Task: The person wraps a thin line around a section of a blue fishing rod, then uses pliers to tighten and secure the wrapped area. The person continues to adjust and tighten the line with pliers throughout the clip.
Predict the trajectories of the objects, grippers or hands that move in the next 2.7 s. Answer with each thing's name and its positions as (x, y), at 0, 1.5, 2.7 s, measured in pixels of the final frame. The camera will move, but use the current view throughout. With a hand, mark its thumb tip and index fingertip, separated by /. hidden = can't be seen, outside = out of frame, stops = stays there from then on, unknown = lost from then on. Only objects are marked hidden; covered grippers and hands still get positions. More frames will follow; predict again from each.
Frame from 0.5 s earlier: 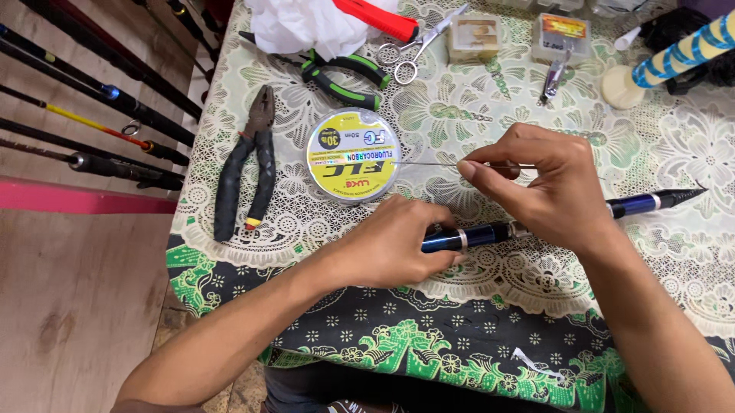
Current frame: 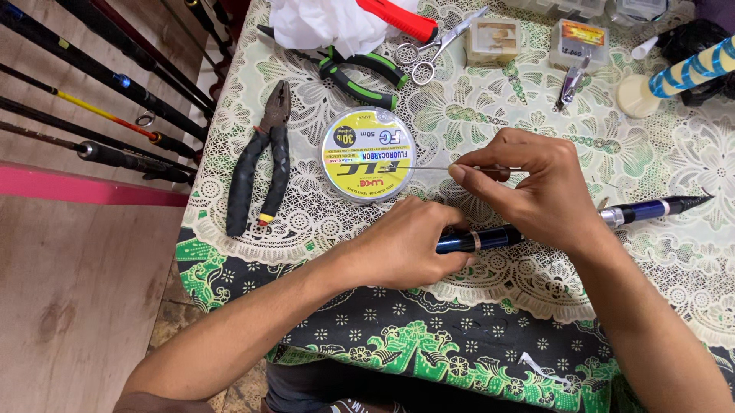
blue fishing rod: (563, 224) (558, 225) (582, 221)
thin piece of line: (454, 169) (559, 199) (581, 240)
right hand: (454, 172)/(454, 168) (557, 202)/(565, 200) (595, 244)/(599, 244)

